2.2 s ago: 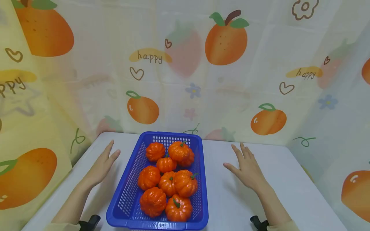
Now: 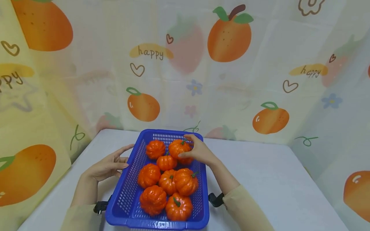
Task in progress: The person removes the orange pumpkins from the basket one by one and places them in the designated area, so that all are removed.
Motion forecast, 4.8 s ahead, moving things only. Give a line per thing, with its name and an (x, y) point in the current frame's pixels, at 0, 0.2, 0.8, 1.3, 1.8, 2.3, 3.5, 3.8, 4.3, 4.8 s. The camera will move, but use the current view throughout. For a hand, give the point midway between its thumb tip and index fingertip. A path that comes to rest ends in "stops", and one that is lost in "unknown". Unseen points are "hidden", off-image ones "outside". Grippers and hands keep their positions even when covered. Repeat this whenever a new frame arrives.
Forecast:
small orange pumpkin: (180, 149) (179, 149) (178, 148) (185, 142) (197, 133) (210, 132) (216, 144) stops
right hand: (178, 144) (176, 145) (174, 147) (180, 141) (194, 132) (206, 131) (214, 143) stops

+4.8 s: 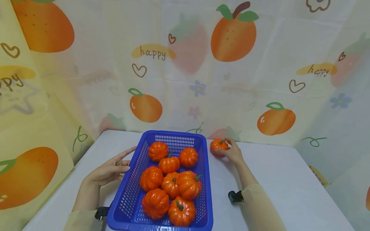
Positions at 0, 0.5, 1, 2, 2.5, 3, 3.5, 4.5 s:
small orange pumpkin: (190, 184) (190, 184) (190, 184) (190, 184) (190, 184) (189, 184) (189, 178) (198, 161)
right hand: (217, 143) (221, 136) (214, 132) (185, 171) (183, 181) (184, 183) (184, 177) (194, 159)

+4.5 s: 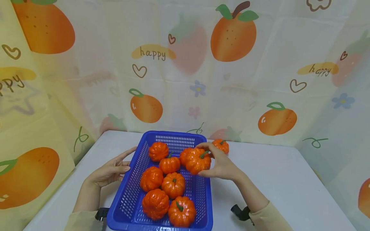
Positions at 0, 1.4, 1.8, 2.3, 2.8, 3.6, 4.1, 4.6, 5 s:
small orange pumpkin: (198, 161) (237, 139) (241, 142) (244, 145) (242, 148) stops
right hand: (194, 159) (234, 137) (239, 140) (242, 142) (241, 146) (239, 147) (242, 143) (239, 139) (233, 136)

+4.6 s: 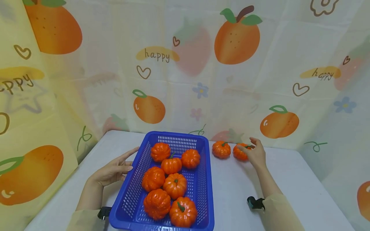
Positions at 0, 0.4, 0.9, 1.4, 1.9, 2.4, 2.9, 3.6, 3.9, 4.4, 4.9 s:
small orange pumpkin: (175, 185) (175, 185) (175, 185) (175, 185) (175, 185) (175, 185) (174, 186) (175, 185) (176, 184) (177, 177) (181, 171)
right hand: (240, 141) (235, 138) (218, 142) (195, 160) (178, 172) (175, 175) (171, 179) (173, 182) (172, 182) (172, 176) (176, 169)

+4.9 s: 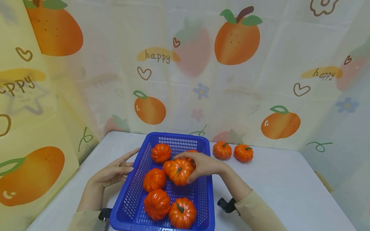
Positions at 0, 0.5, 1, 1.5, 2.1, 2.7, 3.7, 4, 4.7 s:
small orange pumpkin: (182, 171) (188, 161) (198, 152) (211, 145) (235, 138) (257, 136) (267, 151) (265, 155) (264, 155)
right hand: (177, 169) (184, 159) (194, 149) (207, 143) (232, 136) (254, 134) (265, 149) (264, 153) (265, 153)

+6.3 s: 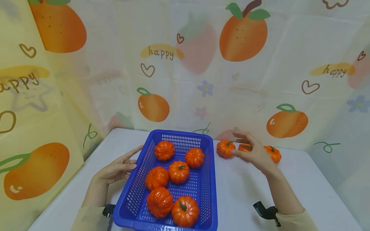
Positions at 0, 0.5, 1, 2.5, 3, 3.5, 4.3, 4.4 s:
small orange pumpkin: (186, 212) (186, 212) (186, 212) (188, 210) (183, 202) (187, 181) (218, 153) (220, 152)
right hand: (228, 141) (199, 166) (179, 192) (182, 205) (178, 196) (183, 175) (216, 148) (218, 147)

